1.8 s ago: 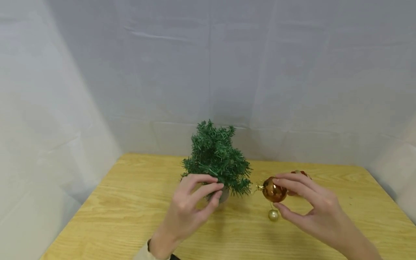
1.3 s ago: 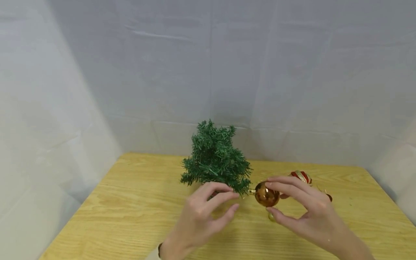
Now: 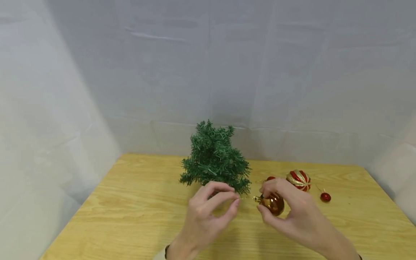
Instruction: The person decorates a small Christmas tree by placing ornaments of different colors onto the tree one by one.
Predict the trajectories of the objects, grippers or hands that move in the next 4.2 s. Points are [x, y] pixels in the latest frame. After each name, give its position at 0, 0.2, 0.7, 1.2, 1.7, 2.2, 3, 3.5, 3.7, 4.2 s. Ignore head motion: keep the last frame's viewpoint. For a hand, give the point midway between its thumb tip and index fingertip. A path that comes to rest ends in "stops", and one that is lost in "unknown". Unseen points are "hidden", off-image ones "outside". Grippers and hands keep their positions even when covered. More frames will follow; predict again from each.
shiny copper ball ornament: [272, 204] [273, 206] [269, 205] [241, 210] [236, 197] [233, 184] [234, 181] [232, 189] stops
left hand: [233, 196] [234, 198] [234, 199] [227, 194] [222, 183] [220, 169] [217, 164] [218, 171] [218, 170] [209, 168]
right hand: [252, 201] [246, 200] [244, 202] [242, 194] [238, 183] [234, 169] [229, 160] [227, 168] [227, 167] [236, 173]

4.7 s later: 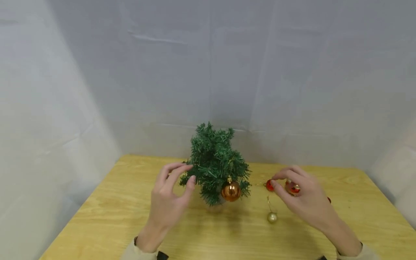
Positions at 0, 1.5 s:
right hand: [265, 183] [292, 185]

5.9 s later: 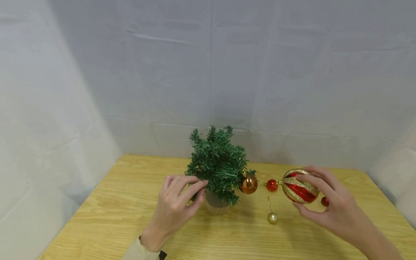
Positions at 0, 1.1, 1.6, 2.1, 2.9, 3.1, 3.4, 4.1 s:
large red and gold striped ornament: [300, 186] [282, 195] [277, 199] [272, 203] [276, 210] [275, 211] [274, 221] [276, 225]
left hand: [200, 183] [209, 192] [228, 197] [236, 202] [233, 204] [233, 205] [234, 207] [237, 211]
right hand: [289, 189] [272, 201] [267, 206] [262, 210] [257, 210] [257, 214] [255, 218] [248, 213]

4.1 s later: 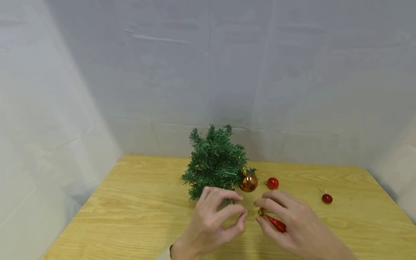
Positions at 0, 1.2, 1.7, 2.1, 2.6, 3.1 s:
large red and gold striped ornament: [276, 222] [266, 224] [244, 224] [238, 223] [233, 213] [227, 199]
left hand: [237, 209] [239, 210] [235, 207] [232, 201] [225, 185] [214, 172]
right hand: [248, 211] [247, 208] [244, 208] [242, 202] [235, 186] [225, 172]

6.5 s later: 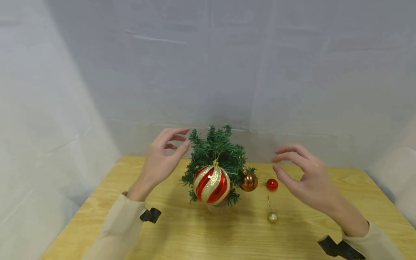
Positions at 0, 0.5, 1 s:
right hand: [266, 165] [291, 170] [309, 180]

